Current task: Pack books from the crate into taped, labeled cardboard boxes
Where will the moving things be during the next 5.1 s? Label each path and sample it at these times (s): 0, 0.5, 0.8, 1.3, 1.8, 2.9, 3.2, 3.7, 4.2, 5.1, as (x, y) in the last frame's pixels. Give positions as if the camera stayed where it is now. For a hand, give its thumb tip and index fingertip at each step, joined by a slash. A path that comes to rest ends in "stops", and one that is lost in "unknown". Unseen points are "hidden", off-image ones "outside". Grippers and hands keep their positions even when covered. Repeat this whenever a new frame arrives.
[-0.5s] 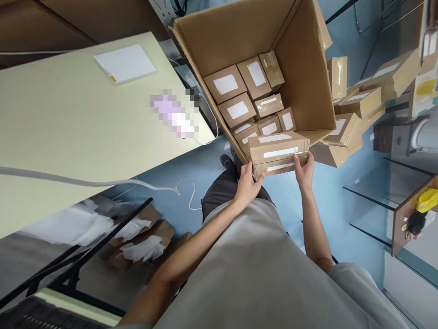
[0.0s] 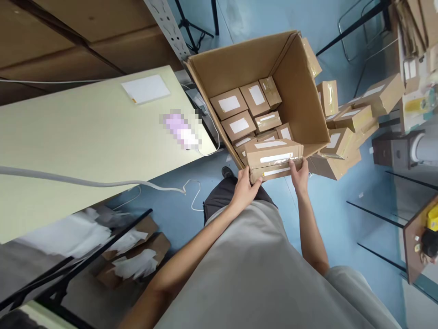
pair of taped, labeled cardboard boxes: (274, 159) (270, 146) (273, 109) (267, 83) (267, 83) hidden hidden hidden hidden hidden
left hand: (260, 177)/(254, 166) (267, 157)/(260, 150) (275, 125)/(268, 117) (280, 147)/(278, 144) (213, 226)/(213, 219) outside outside outside outside outside
right hand: (291, 159)/(297, 154) (293, 142)/(293, 142) (297, 110)/(297, 107) (293, 120)/(290, 118) (220, 185)/(217, 173) outside outside outside outside unknown

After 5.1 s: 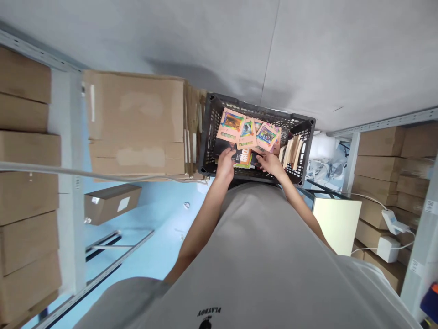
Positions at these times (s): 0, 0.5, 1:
left hand: (234, 150)/(230, 149) (230, 142)/(225, 143) (231, 122)/(231, 124)

